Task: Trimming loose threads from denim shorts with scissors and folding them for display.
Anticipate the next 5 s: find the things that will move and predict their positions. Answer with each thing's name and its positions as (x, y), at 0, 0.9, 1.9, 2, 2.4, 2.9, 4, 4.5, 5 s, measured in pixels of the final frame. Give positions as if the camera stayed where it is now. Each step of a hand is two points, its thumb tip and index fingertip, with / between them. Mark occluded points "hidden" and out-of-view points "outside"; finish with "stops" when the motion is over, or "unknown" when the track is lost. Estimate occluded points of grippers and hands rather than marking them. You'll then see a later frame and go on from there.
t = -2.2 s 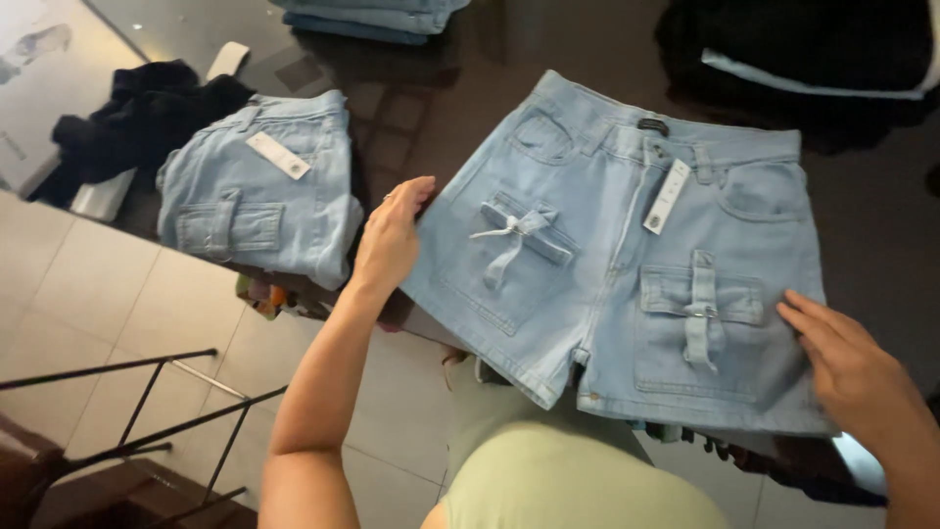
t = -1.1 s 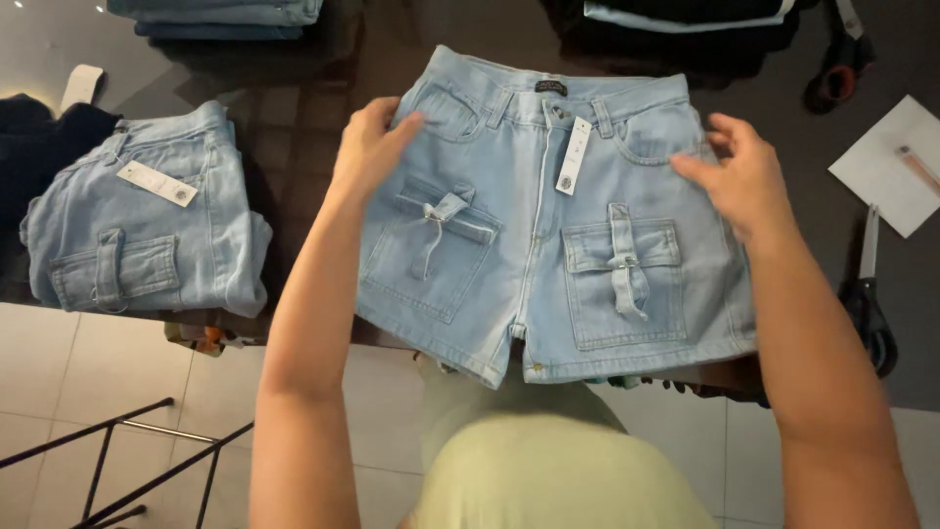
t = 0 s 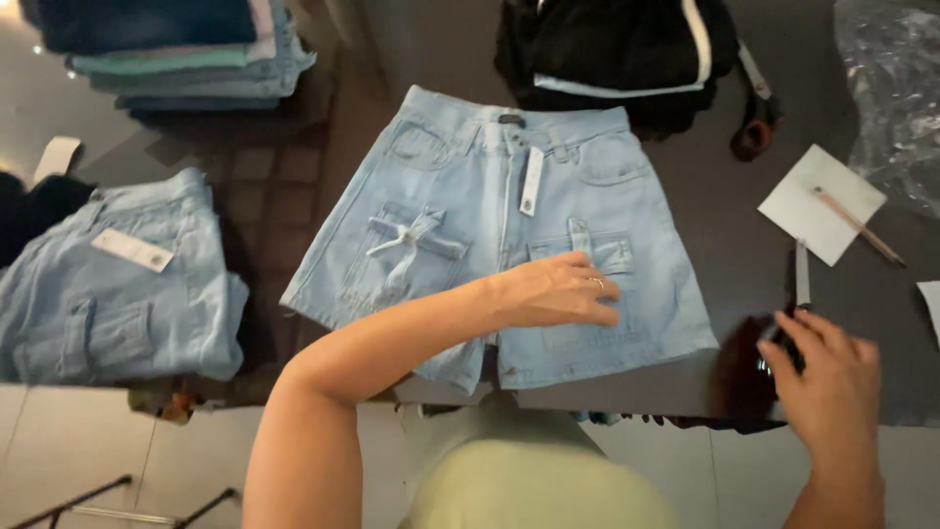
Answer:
black-handled scissors: (796, 323) (819, 328) (830, 331) (828, 332) (829, 327) (688, 371) (674, 371) (668, 357) (665, 356)
left hand: (583, 298)/(604, 318) (595, 266)/(617, 272) (568, 274)/(586, 266) (510, 221)/(529, 208) (602, 330)/(612, 330) (596, 317)/(595, 304) (580, 282)/(581, 299) (563, 286)/(579, 301) (557, 286)/(589, 298)
right hand: (766, 345)/(778, 315) (807, 372)/(837, 338) (831, 371)/(849, 342) (833, 374)/(849, 341) (831, 374)/(855, 330) (722, 416)/(697, 371) (706, 413)/(684, 375) (728, 399)/(682, 365) (725, 396)/(679, 361)

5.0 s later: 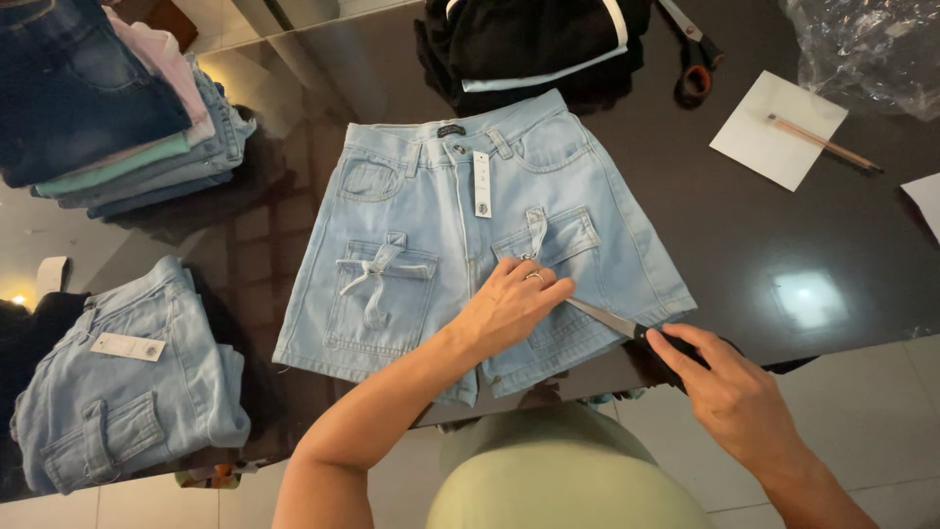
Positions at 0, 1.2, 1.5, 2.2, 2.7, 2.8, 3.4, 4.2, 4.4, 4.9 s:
light blue denim cargo shorts: (473, 247) (473, 247) (473, 247) (473, 247) (473, 247) (460, 260) (482, 219) (478, 262) stops
black-handled scissors: (643, 332) (867, 362) outside (861, 287) (800, 258) stops
left hand: (523, 287)/(556, 292) (817, 231)/(814, 230) (887, 140)/(907, 113) (660, 191)/(651, 173) (363, 213)/(305, 186) (360, 213)/(305, 187) (220, 326)/(251, 292) (317, 380)/(346, 356) (296, 374)/(304, 344) (343, 379)/(355, 353)
right hand: (710, 360)/(655, 336) (858, 396)/(871, 367) outside unknown

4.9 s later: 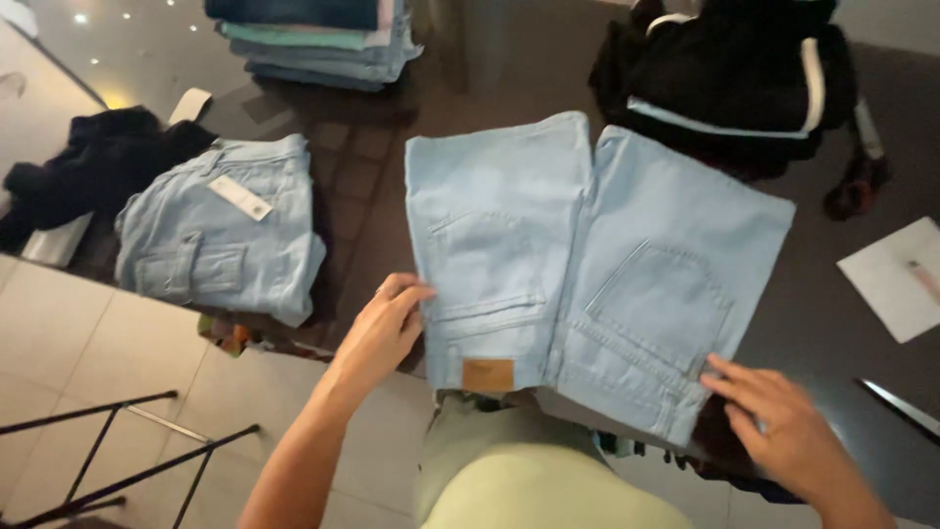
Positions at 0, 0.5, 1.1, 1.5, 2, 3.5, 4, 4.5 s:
light blue denim cargo shorts: (576, 272) (576, 272) (576, 272) (576, 272) (576, 272) (622, 284) (618, 293) (626, 288)
black-handled scissors: (905, 410) (938, 433) outside outside outside (917, 402) stops
left hand: (412, 313)/(431, 295) (597, 149)/(602, 141) (603, 109)/(612, 108) (762, 165)/(746, 170) (939, 314)/(933, 313) (504, 269)/(553, 269) (535, 268)/(581, 275) (594, 245)/(616, 217)
right hand: (740, 407)/(708, 380) outside/(927, 450) (934, 475)/outside (932, 462)/outside outside (644, 407)/(656, 373) (674, 383)/(629, 347) (640, 352)/(641, 331)

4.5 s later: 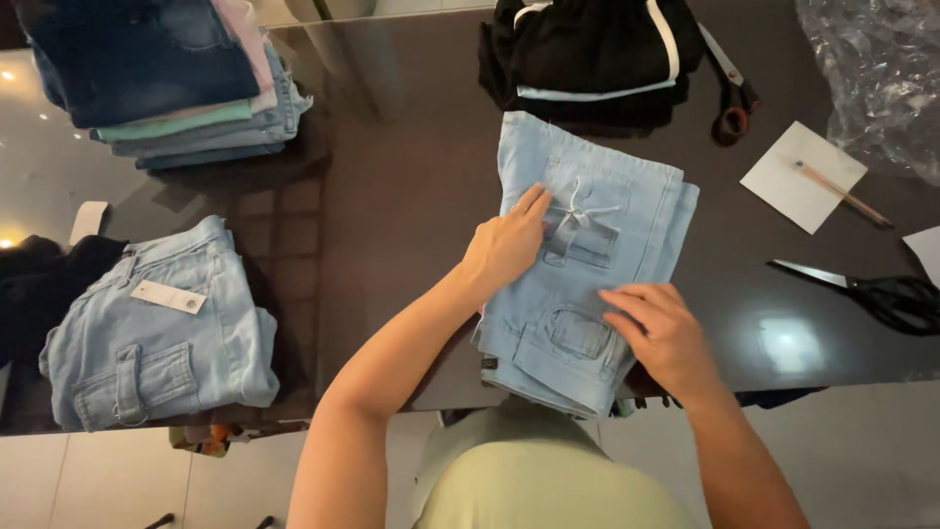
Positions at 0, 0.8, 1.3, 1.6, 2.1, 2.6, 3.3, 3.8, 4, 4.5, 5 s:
light blue denim cargo shorts: (585, 262) (585, 262) (573, 269) (606, 236) (579, 254) (583, 259) stops
left hand: (536, 232)/(548, 200) (466, 272)/(518, 238) (484, 304)/(534, 238) (526, 261)/(493, 262) (534, 268)/(503, 263) (487, 237)/(481, 217) (452, 216)/(457, 218) (461, 234)/(483, 242) (474, 233)/(481, 241) (478, 214)/(481, 228) (450, 157)/(446, 160)
right hand: (607, 318)/(602, 298) (784, 259)/(841, 203) (658, 351)/(606, 301) (664, 284)/(664, 282) (640, 254)/(635, 256) (645, 246)/(649, 255) (644, 249)/(661, 275) (644, 248)/(650, 257) (645, 248)/(651, 260) (645, 247)/(663, 277) (649, 248)/(656, 255)

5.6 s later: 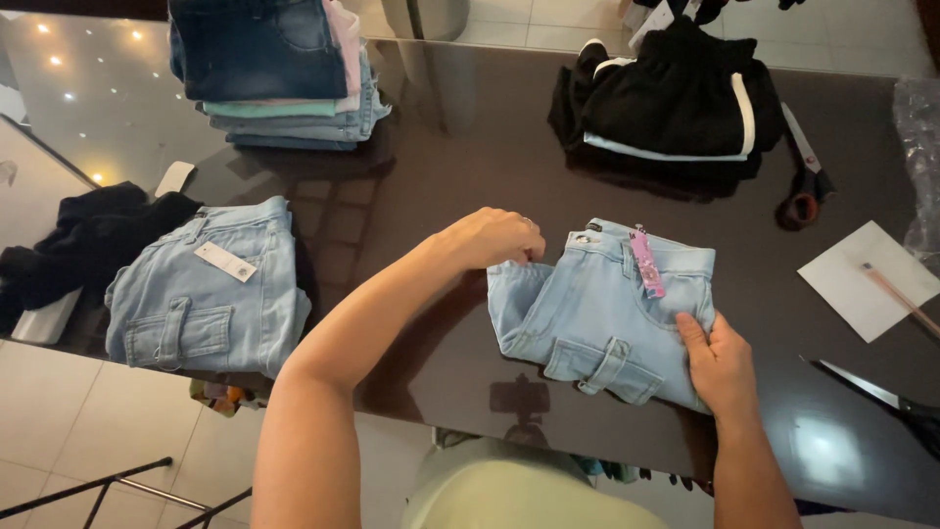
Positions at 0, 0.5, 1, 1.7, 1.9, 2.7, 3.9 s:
light blue denim cargo shorts: (617, 314) (618, 314) (616, 315) (599, 328) (600, 324) (551, 316) (312, 25)
left hand: (525, 264)/(527, 262) (524, 262)/(527, 267) (502, 227)/(531, 233) (828, 206)/(891, 186) (807, 196)/(836, 195) (456, 340)/(451, 262) outside
right hand: (683, 317)/(689, 323) (684, 316)/(690, 322) (685, 315)/(689, 323) (677, 318)/(683, 326) (678, 318)/(689, 334) (596, 313)/(638, 291) (311, 5)/outside

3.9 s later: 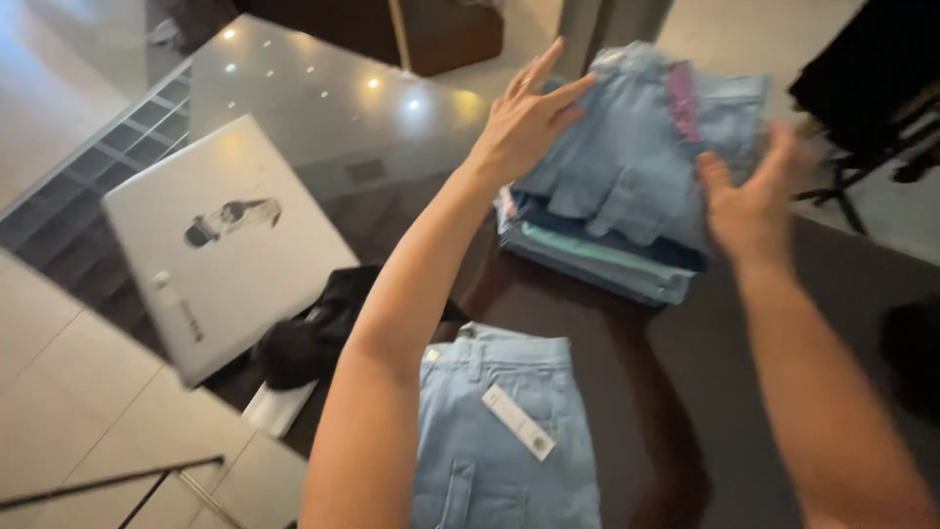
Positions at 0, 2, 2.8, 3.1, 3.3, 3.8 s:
light blue denim cargo shorts: (639, 147) (877, 350) (877, 350) (877, 350) hidden hidden
light blue denim cargo shorts: (499, 433) outside outside stops
left hand: (581, 114)/(593, 77) outside outside/(775, 515) outside/(768, 508) outside/(755, 505) (695, 528)/(702, 501)
right hand: (707, 155)/(775, 120) outside outside outside outside outside

